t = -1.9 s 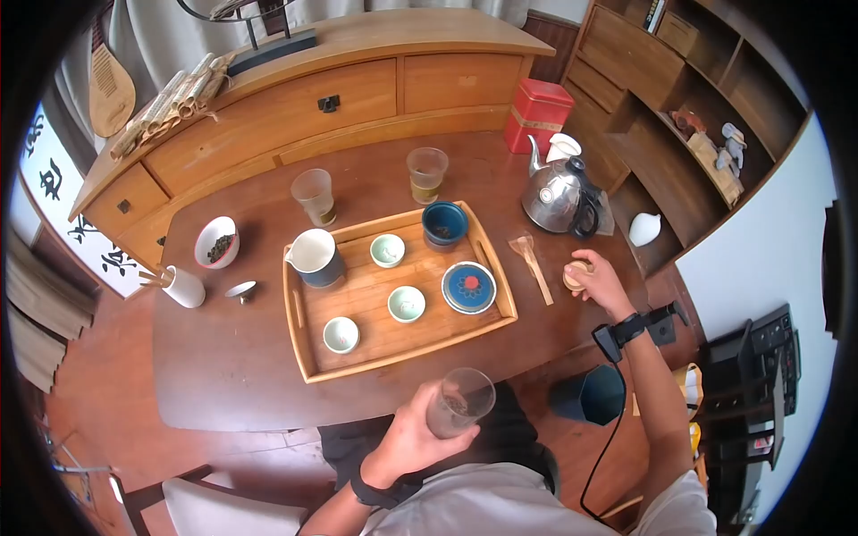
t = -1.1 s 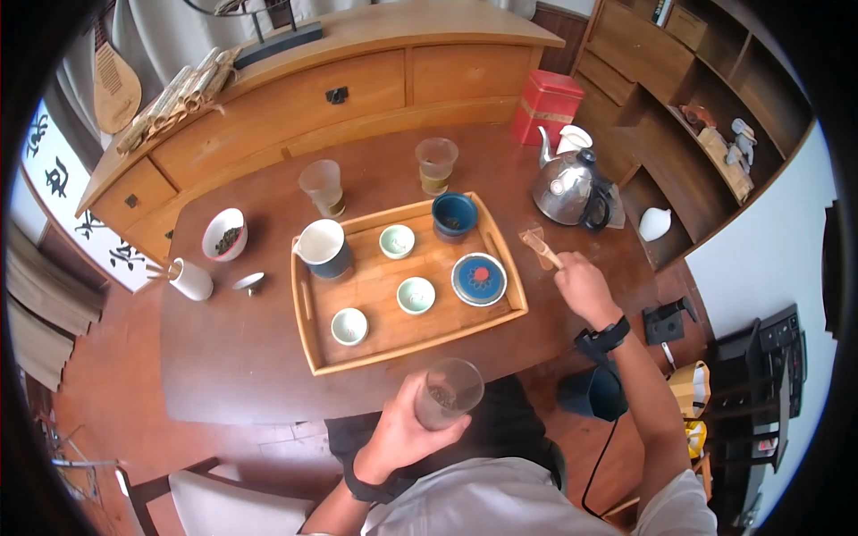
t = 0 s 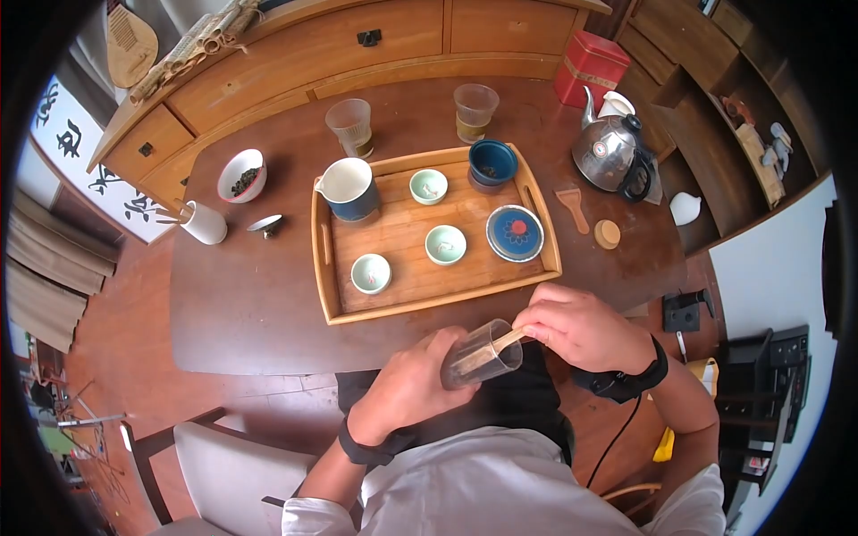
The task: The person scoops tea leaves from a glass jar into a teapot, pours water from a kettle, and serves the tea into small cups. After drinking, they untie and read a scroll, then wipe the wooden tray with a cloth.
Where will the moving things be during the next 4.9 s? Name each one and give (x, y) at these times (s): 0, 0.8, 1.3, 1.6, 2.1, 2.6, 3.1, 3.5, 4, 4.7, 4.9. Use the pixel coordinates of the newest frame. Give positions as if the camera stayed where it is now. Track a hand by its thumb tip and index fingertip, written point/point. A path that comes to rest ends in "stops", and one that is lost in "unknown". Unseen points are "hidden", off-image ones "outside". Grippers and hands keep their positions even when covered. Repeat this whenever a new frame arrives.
clear glass tea jar: (481, 355) (478, 352) (474, 347) (476, 349) (475, 350) (476, 350) (474, 351) (473, 350) (469, 346) (463, 347) (461, 348)
bamboo tea scoop: (492, 350) (494, 346) (513, 324) (490, 330) (493, 345) (494, 344) (482, 341) (485, 344) (506, 324) (533, 178) (524, 166)
left hand: (473, 385)/(465, 337) (468, 380)/(461, 332) (466, 374)/(456, 326) (472, 378)/(457, 328) (470, 378)/(455, 329) (471, 378)/(456, 330) (468, 379)/(455, 330) (467, 378)/(453, 331) (465, 375)/(451, 326) (463, 376)/(447, 328) (459, 380)/(443, 331)
right hand: (529, 332)/(524, 327) (533, 323)/(526, 323) (541, 309)/(532, 312) (533, 322)/(527, 314) (525, 323)/(521, 322) (526, 320)/(521, 320) (515, 331)/(511, 326) (518, 324)/(512, 324) (537, 309)/(529, 311) (570, 183)/(561, 183) (554, 171)/(550, 164)

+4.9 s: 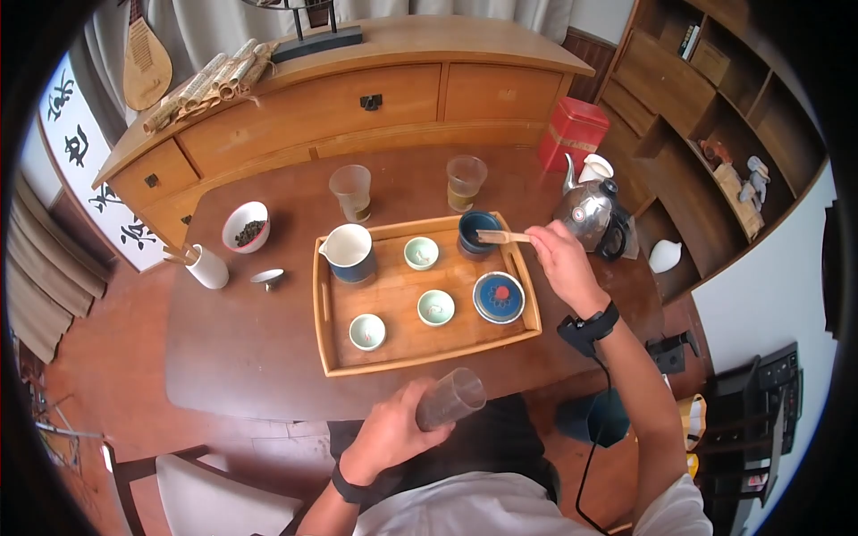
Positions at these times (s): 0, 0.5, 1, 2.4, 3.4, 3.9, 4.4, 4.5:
clear glass tea jar: (450, 399) (455, 400) (457, 403) (475, 411) (493, 389) (599, 133) (556, 157) (553, 157)
round wooden jar lid: (580, 294) (580, 294) (582, 294) (498, 394) (515, 365) (618, 110) (569, 134) (565, 135)
bamboo tea scoop: (508, 237) (567, 255) (565, 292) stops
left hand: (449, 427)/(434, 385) (455, 427)/(438, 384) (457, 429)/(442, 385) (489, 437)/(478, 385) (511, 432)/(499, 364) (448, 413)/(440, 384) (430, 389)/(433, 375) (433, 388)/(435, 374)
right hand: (535, 240)/(531, 234) (592, 267)/(588, 255) (579, 302)/(579, 282) (487, 428)/(467, 372) (500, 392)/(485, 338) (615, 116)/(622, 96) (574, 153)/(571, 133) (571, 156)/(565, 134)

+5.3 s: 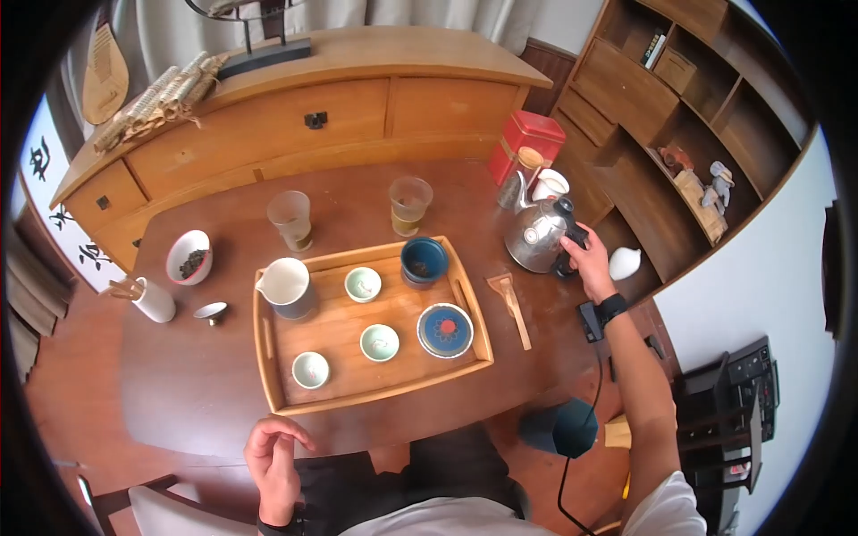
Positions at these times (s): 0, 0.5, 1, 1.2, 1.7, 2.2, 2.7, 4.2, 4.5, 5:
bamboo tea scoop: (517, 314) (517, 314) (517, 314) (517, 314) (517, 314) (517, 314) (517, 314) (517, 314) (517, 314) (511, 293)
steel gooseneck kettle: (542, 236) (556, 236) (537, 272) (536, 272) (541, 267) (532, 273) (537, 246) (532, 235) stops
left hand: (285, 429)/(296, 433) (206, 417)/(213, 418) (220, 408)/(229, 410) (221, 408)/(230, 409) (221, 406)/(230, 409) (222, 407)/(230, 409) (223, 405)/(231, 409) stops
right hand: (564, 240)/(571, 225) (586, 226)/(588, 207) (556, 261)/(554, 234) (551, 260)/(551, 233) (556, 255)/(555, 228) (554, 259)/(552, 233) (569, 235)/(569, 219) (575, 286)/(574, 285) (514, 311)/(526, 298) (507, 296)/(517, 290)

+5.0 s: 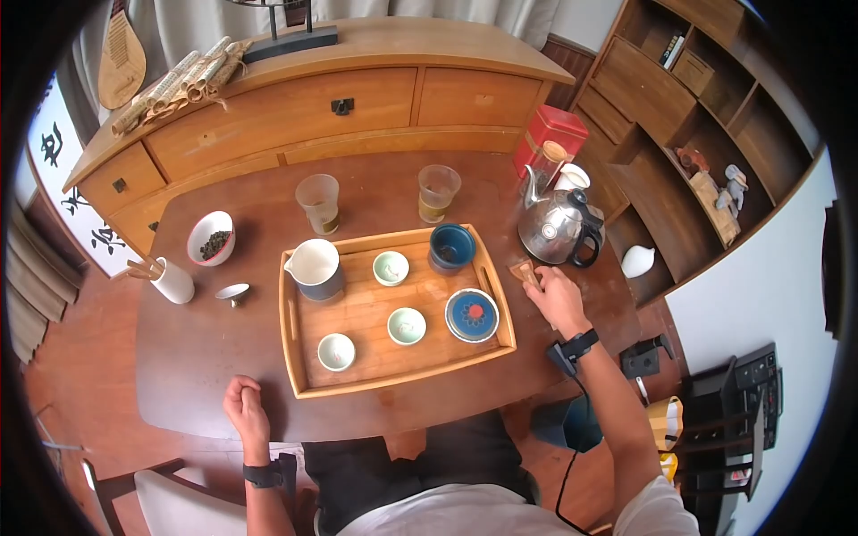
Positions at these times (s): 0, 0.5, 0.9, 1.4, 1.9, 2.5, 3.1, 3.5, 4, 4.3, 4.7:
bamboo tea scoop: (534, 283) (534, 319) (530, 313) (534, 335) stops
flat brown wooden paddle: (521, 272) (517, 291) (516, 290) (510, 289) hidden hidden hidden hidden hidden hidden hidden
blue ceramic lid with red knob: (472, 315) (472, 315) (472, 315) (472, 315) (475, 296) (448, 243) stops
right hand: (530, 285)/(539, 279) (524, 308)/(538, 305) (522, 305)/(536, 299) (508, 311)/(515, 298) (478, 300)/(488, 295) (450, 242)/(466, 239) (443, 273)/(431, 223) (444, 273)/(430, 226) stops

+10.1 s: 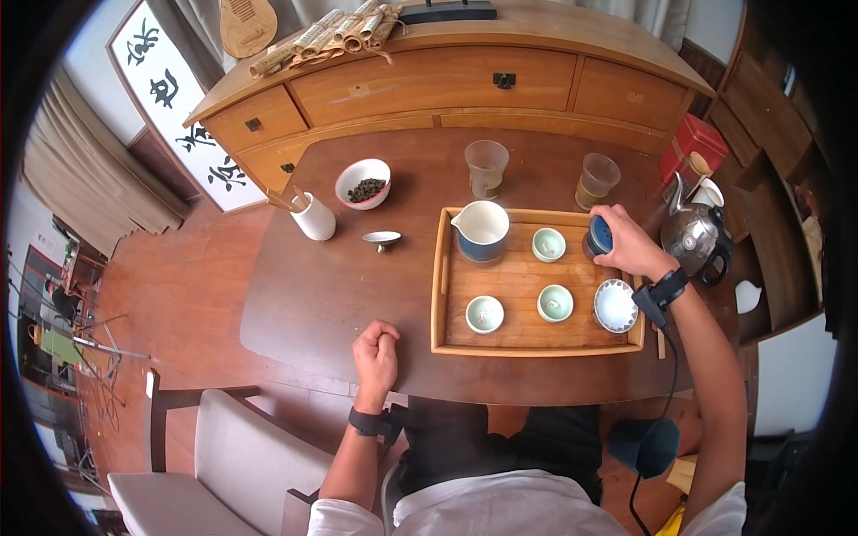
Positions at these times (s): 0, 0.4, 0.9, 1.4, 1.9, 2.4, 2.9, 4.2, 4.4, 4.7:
blue ceramic lid with red knob: (602, 233) (601, 235) (606, 231) (604, 231) (601, 226) (599, 229) (606, 217) stops
blue ceramic teapot: (595, 239) (596, 240) (600, 236) (598, 237) (596, 232) (593, 235) (601, 224) stops
right hand: (600, 260)/(595, 216) (599, 261)/(594, 216) (601, 256)/(599, 214) (601, 257)/(598, 214) (598, 252)/(595, 210) (595, 255)/(591, 213) (602, 247)/(596, 201) (607, 244)/(600, 197) unknown

